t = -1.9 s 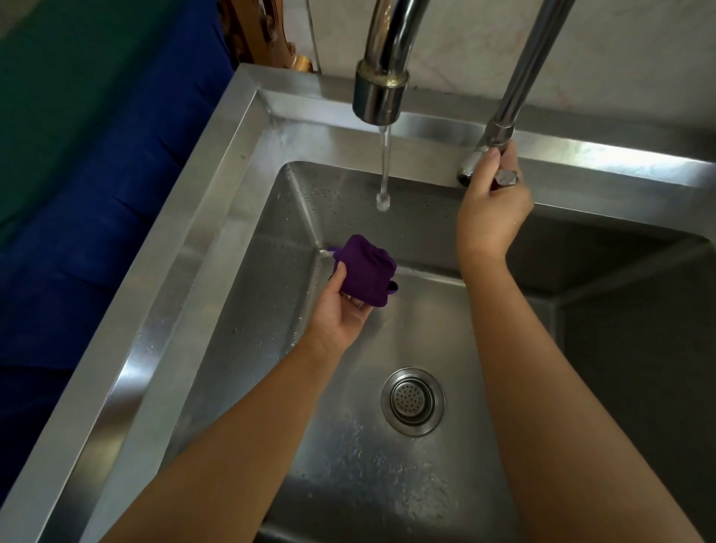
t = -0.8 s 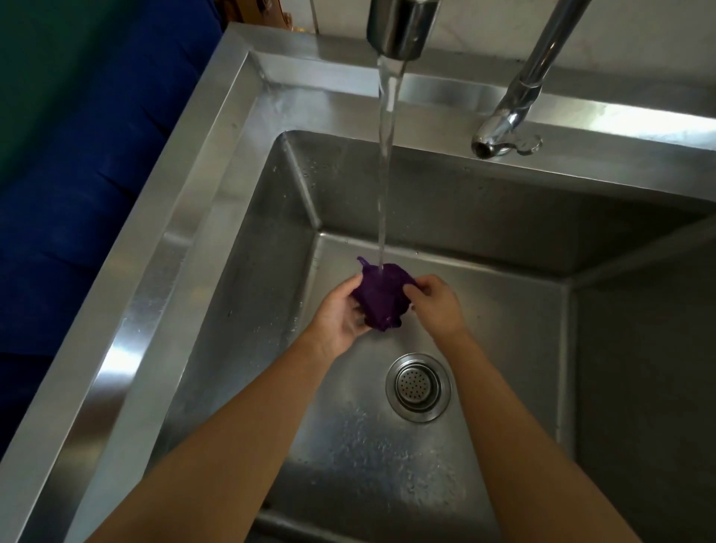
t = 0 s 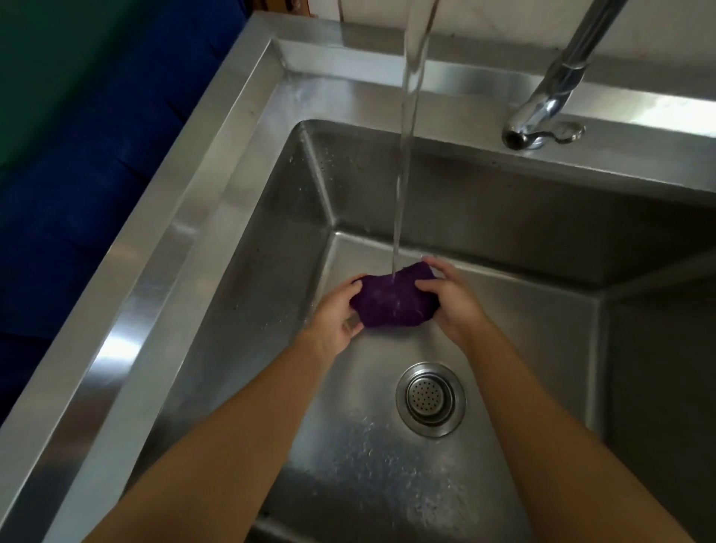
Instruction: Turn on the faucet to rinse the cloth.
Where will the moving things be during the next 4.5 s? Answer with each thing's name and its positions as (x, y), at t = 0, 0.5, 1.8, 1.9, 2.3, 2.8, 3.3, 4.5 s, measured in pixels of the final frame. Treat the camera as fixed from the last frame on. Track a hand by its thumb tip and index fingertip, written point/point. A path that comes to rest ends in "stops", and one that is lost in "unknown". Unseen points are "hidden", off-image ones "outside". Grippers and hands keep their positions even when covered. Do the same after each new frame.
purple cloth: (394, 299) (389, 298) (402, 286) (403, 290) (397, 291) (396, 300) (391, 290) (400, 285)
left hand: (363, 286)/(371, 277) (384, 269)/(400, 283) (371, 265)/(390, 273) (379, 262)/(399, 284) (379, 273)/(390, 273) (398, 267)/(408, 283) (382, 258)/(396, 278) (392, 280)/(392, 274)
right hand: (415, 287)/(417, 260) (382, 271)/(388, 278) (418, 272)/(416, 267) (414, 282)/(409, 270) (406, 292)/(405, 276) (405, 258)/(407, 275) (393, 261)/(396, 274) (429, 248)/(425, 262)

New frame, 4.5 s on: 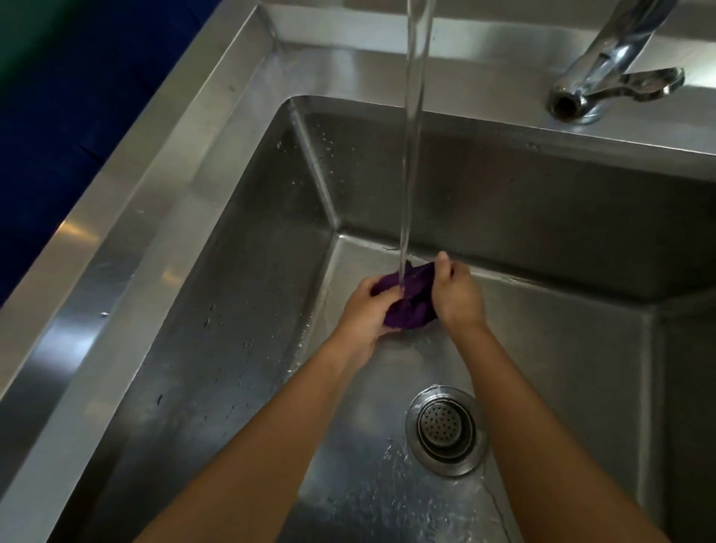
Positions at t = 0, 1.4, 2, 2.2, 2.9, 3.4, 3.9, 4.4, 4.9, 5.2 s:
purple cloth: (411, 296) (407, 312) (390, 300) (397, 310) (401, 307) (407, 299) (406, 313) (392, 278) (402, 303) (414, 309)
left hand: (401, 291)/(402, 283) (394, 286)/(406, 299) (393, 256)/(413, 283) (401, 278)/(411, 293) (403, 279)/(417, 298) (380, 267)/(404, 276) (393, 285)/(402, 273) (392, 273)/(412, 288) (397, 254)/(432, 284) (429, 274)/(437, 285)
right hand: (445, 253)/(441, 269) (429, 252)/(422, 276) (381, 280)/(394, 279) (420, 248)/(418, 270) (426, 240)/(420, 260) (442, 279)/(430, 280) (407, 292)/(402, 294) (383, 261)/(399, 270) (394, 274)/(403, 286) (437, 300)/(438, 266)

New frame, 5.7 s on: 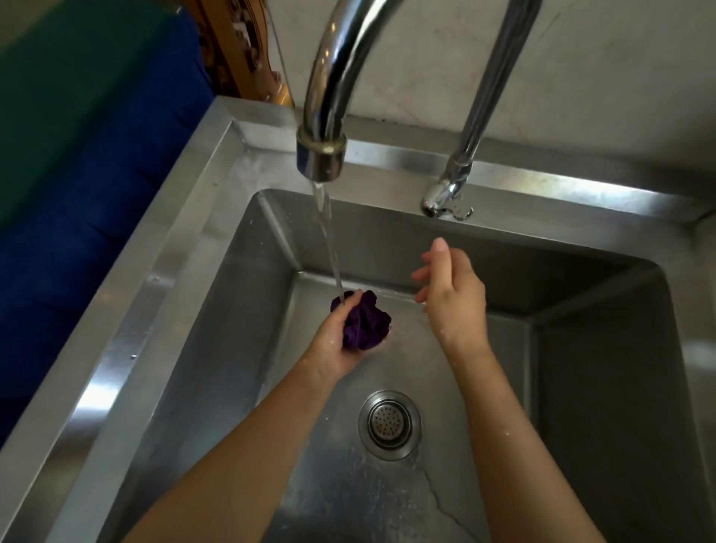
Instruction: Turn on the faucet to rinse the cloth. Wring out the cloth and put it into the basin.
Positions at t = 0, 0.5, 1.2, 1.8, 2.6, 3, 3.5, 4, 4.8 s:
purple cloth: (362, 321) (364, 309) (364, 302) (399, 340) (400, 386) (392, 382) (407, 382) (414, 371) (436, 358)
left hand: (365, 294)/(373, 300) (368, 281)/(376, 286) (365, 273)/(373, 281) (399, 313)/(414, 328) (386, 345)/(399, 376) (381, 350)/(394, 373) (387, 355)/(405, 377) (403, 346)/(413, 357) (406, 350)/(416, 343)
right hand: (441, 238)/(421, 260) (460, 189)/(435, 219) (457, 207)/(432, 228) (383, 340)/(394, 310) (409, 348)/(402, 364) (408, 354)/(404, 340) (415, 354)/(412, 375) (425, 348)/(420, 345) (474, 323)/(472, 319)

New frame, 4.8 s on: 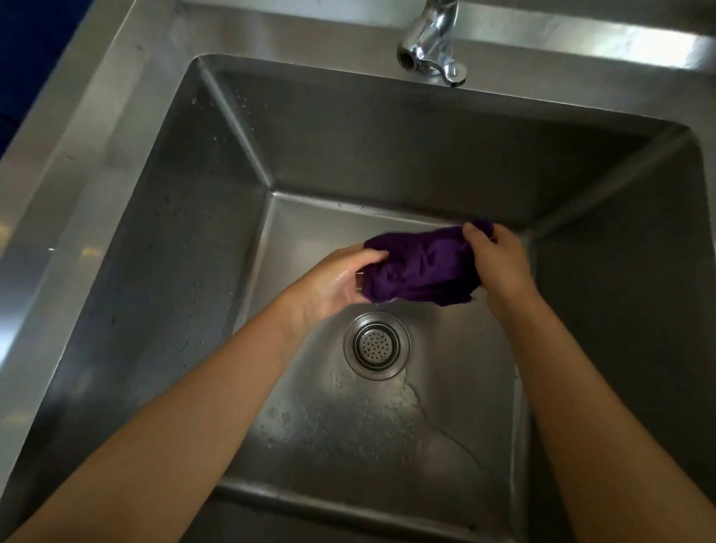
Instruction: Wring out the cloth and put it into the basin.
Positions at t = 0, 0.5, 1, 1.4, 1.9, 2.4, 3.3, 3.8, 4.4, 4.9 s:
purple cloth: (423, 265) (404, 262) (405, 264) (395, 255) (373, 250) (390, 253) (382, 292) (378, 272) (378, 278) (398, 261)
left hand: (389, 257)/(400, 249) (357, 236)/(344, 227) (374, 269)/(362, 250) (370, 263)/(355, 245) (351, 255)/(341, 237) (364, 220)/(400, 233) (372, 251)/(398, 268) (371, 252)/(384, 262) (373, 239)/(385, 268) (381, 208)/(391, 258)
right hand: (465, 223)/(463, 223) (457, 236)/(455, 219) (441, 265)/(439, 251) (444, 254)/(443, 255) (450, 265)/(444, 271) (407, 251)/(425, 217) (393, 244)/(395, 274) (356, 277)/(370, 224) (388, 228)/(390, 254) (415, 206)/(401, 249)

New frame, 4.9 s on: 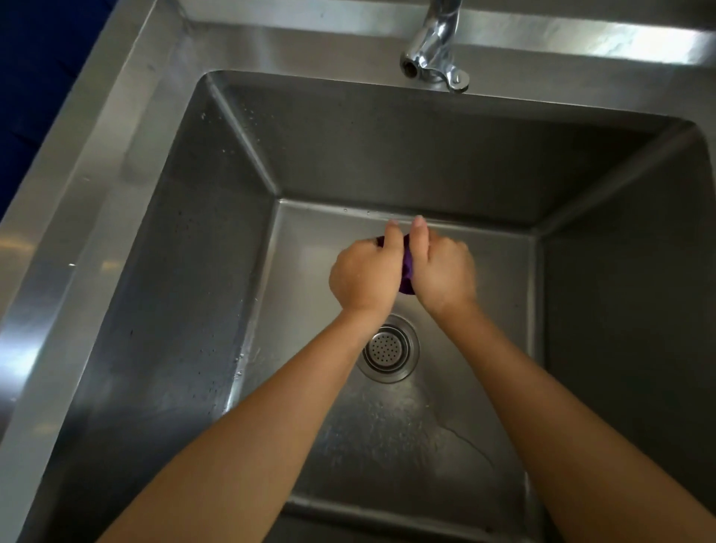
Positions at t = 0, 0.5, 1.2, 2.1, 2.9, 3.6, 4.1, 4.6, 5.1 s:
purple cloth: (407, 265) (397, 275) (418, 239) (501, 282) hidden hidden hidden hidden hidden
left hand: (389, 214)/(400, 263) (381, 233)/(384, 272) (397, 204)/(418, 247) (498, 219)/(471, 273) unknown
right hand: (422, 210)/(409, 253) (404, 231)/(399, 244) (452, 197)/(433, 216) (544, 244)/(520, 244) unknown

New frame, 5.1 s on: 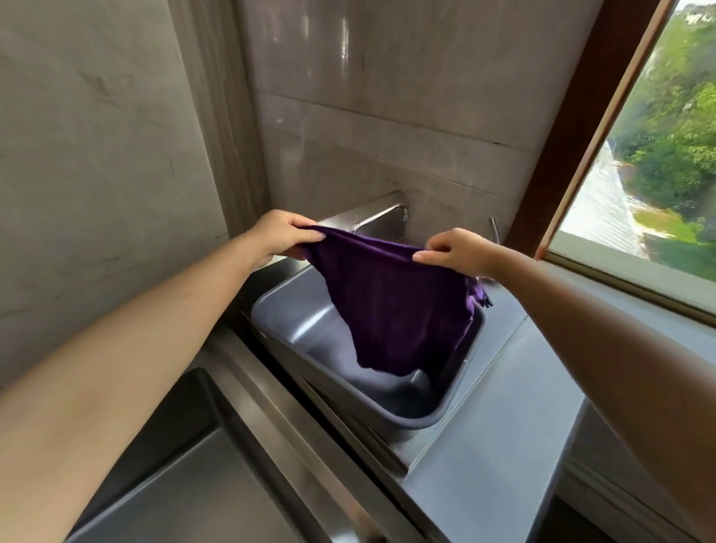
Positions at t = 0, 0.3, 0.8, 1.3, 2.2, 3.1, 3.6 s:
purple cloth: (397, 300) (381, 319) (389, 329) (369, 302) (384, 298) (357, 354) (355, 362)
left hand: (323, 240)/(326, 231) (330, 264)/(333, 261) (391, 274)/(392, 284) (372, 246)/(369, 234) (375, 289)/(378, 290) (335, 344)/(349, 343) (342, 351)/(347, 352)
right hand: (413, 255)/(439, 266) (424, 267)/(439, 288) (402, 260)/(403, 260) (421, 251)/(413, 254) (423, 258)/(425, 259) (388, 328)/(385, 320) (361, 360)/(367, 349)

